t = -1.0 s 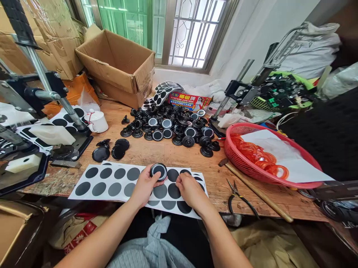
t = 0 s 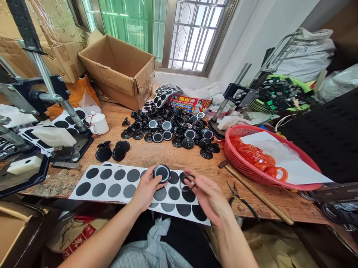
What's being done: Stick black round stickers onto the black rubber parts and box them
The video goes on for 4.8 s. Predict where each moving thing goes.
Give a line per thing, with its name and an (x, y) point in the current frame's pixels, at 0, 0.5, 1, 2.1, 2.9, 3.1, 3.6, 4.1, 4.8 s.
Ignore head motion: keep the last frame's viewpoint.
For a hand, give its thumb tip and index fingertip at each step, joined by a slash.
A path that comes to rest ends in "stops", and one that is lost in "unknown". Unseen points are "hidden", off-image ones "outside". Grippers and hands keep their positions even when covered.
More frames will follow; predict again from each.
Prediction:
black round rubber part: (162, 174) (160, 182) (159, 182) (160, 182) (159, 184) (155, 183) (114, 154) (109, 158) (109, 158)
black round rubber part: hidden hidden hidden hidden hidden (155, 136) (154, 135) (136, 165) (143, 171)
black round sticker: (187, 179) (161, 183) (160, 183) (161, 183) (160, 185) (157, 180) (116, 154) hidden hidden
left hand: (163, 175)/(163, 167) (158, 190)/(161, 171) (158, 190)/(160, 172) (162, 188)/(162, 170) (159, 185)/(163, 171) (155, 188)/(160, 170) (117, 158)/(119, 146) (144, 167)/(142, 158) (149, 168)/(148, 166)
right hand: (196, 179)/(193, 181) (171, 175)/(169, 178) (170, 176)/(169, 179) (170, 176)/(170, 180) (166, 176)/(167, 177) (149, 177)/(157, 176) (157, 139)/(158, 132) (148, 160)/(149, 159) (164, 172)/(160, 171)

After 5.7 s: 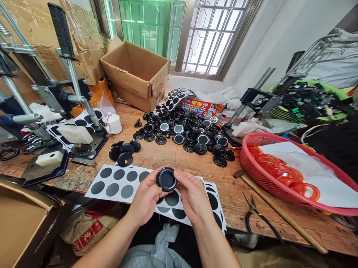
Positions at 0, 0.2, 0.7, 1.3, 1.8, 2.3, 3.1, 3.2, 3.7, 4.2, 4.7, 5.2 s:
black round rubber part: (167, 179) (166, 179) (166, 179) (166, 179) (165, 179) (165, 179) (149, 171) (141, 160) (136, 153) stops
black round rubber part: (189, 147) (189, 147) (189, 147) (189, 147) (189, 147) (189, 147) (189, 147) (189, 147) (186, 147) (164, 177) stops
black round sticker: (167, 179) (166, 179) (166, 179) (166, 180) (165, 180) (165, 179) (150, 170) (141, 160) (136, 153) hidden hidden hidden
left hand: (164, 187)/(167, 168) (164, 188)/(167, 168) (164, 186)/(166, 168) (165, 184)/(167, 168) (165, 182)/(167, 168) (165, 182)/(167, 169) (150, 173)/(155, 162) (143, 163)/(146, 153) (142, 159)/(142, 145) (167, 176)/(168, 172) (165, 175)/(165, 171) (165, 177)/(165, 168)
right hand: (175, 171)/(173, 173) (175, 171)/(175, 175) (174, 171)/(175, 175) (174, 171)/(174, 175) (178, 170)/(173, 173) (178, 180)/(180, 163) (163, 170)/(166, 162) (175, 158)/(177, 151) (185, 145)/(186, 141) (177, 189)/(173, 190) (177, 192)/(172, 190) (199, 183)/(195, 185)

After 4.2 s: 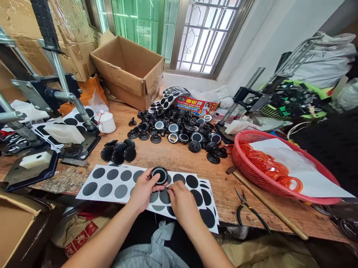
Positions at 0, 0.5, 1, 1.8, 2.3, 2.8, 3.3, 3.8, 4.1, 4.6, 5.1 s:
black round rubber part: (159, 176) (159, 175) (158, 175) (163, 182) (164, 181) (164, 182) (163, 181) (162, 179) (163, 181) (152, 178) (134, 155)
black round sticker: hidden hidden (181, 182) (164, 181) (164, 181) (164, 182) (163, 181) (162, 179) (164, 181) (152, 179) (135, 155)
left hand: (161, 174)/(162, 170) (159, 173)/(160, 169) (160, 176)/(159, 167) (161, 189)/(164, 171) (163, 186)/(164, 170) (163, 184)/(164, 170) (162, 183)/(163, 170) (159, 182)/(161, 169) (160, 183)/(163, 170) (151, 171)/(155, 165) (138, 171)/(143, 162)
right hand: (172, 187)/(168, 188) (172, 190)/(167, 188) (193, 180)/(189, 183) (172, 174)/(170, 174) (173, 174)/(172, 176) (172, 174)/(173, 178) (177, 170)/(171, 175) (175, 180)/(174, 168) (166, 184)/(169, 170) (149, 167)/(156, 170) (157, 137)/(157, 135)

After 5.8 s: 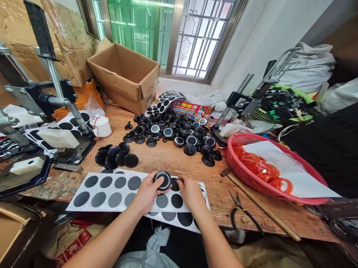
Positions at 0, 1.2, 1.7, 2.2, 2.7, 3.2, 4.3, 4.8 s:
black round sticker: (175, 184) (174, 183) (186, 184) (164, 186) (163, 185) (163, 184) (160, 185) (157, 184)
left hand: (165, 176)/(165, 174) (161, 174)/(162, 173) (162, 180)/(163, 169) (160, 193)/(163, 173) (159, 193)/(162, 173) (160, 189)/(162, 171) (158, 188)/(160, 173) (153, 187)/(156, 171)
right hand: (179, 178)/(175, 177) (178, 181)/(174, 177) (194, 177)/(191, 181) (173, 178)/(171, 179) (171, 177)/(170, 179) (171, 176)/(171, 179) (176, 179)/(168, 178) (164, 188)/(165, 172)

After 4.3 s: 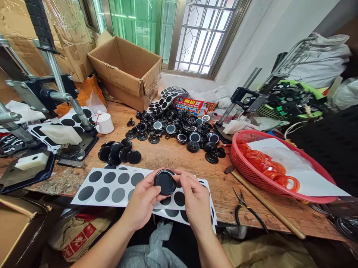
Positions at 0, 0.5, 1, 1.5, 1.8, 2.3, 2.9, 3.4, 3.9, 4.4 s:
black round rubber part: (165, 182) (161, 181) (141, 179) (104, 160) hidden hidden hidden hidden hidden hidden
black round sticker: (165, 182) (161, 181) (141, 176) hidden hidden hidden hidden hidden hidden hidden
bunch of black rubber parts: (121, 153) (121, 153) (121, 153) (116, 154) (116, 157) outside outside stops
small bunch of black rubber parts: hidden hidden hidden (102, 149) (102, 149) (102, 149) (102, 149) (103, 148) (119, 145) (96, 151)
left hand: (162, 185)/(165, 170) (158, 184)/(161, 168) (138, 179)/(141, 167) (110, 156)/(112, 154) (107, 154)/(112, 152) outside outside (98, 154)/(100, 143) unknown
right hand: (181, 176)/(172, 175) (168, 185)/(169, 169) (135, 174)/(143, 174) (124, 155)/(121, 150) (118, 153)/(121, 152) outside outside (108, 151)/(107, 136) (117, 154)/(121, 138) (107, 158)/(110, 149)

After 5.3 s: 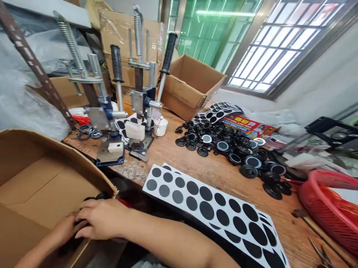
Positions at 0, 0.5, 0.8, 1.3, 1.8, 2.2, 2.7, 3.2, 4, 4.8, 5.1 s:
black round rubber part: (191, 146) (206, 152) (200, 180) (201, 181) (202, 182) (204, 181) (214, 190) (214, 190) (212, 190) (201, 182) (201, 180)
black round sticker: hidden hidden hidden (207, 194) (207, 194) (224, 192) (211, 190) (210, 190) (208, 189) (198, 182) (197, 180)
right hand: (84, 229)/(84, 217) (205, 151)/(202, 147) (203, 175)/(194, 172) (214, 192)/(210, 191) (213, 191)/(209, 188) (237, 188)/(232, 191) (221, 183)/(219, 184) (221, 183)/(219, 185) (224, 182)/(216, 184) (209, 218)/(207, 199) (211, 217)/(217, 197)

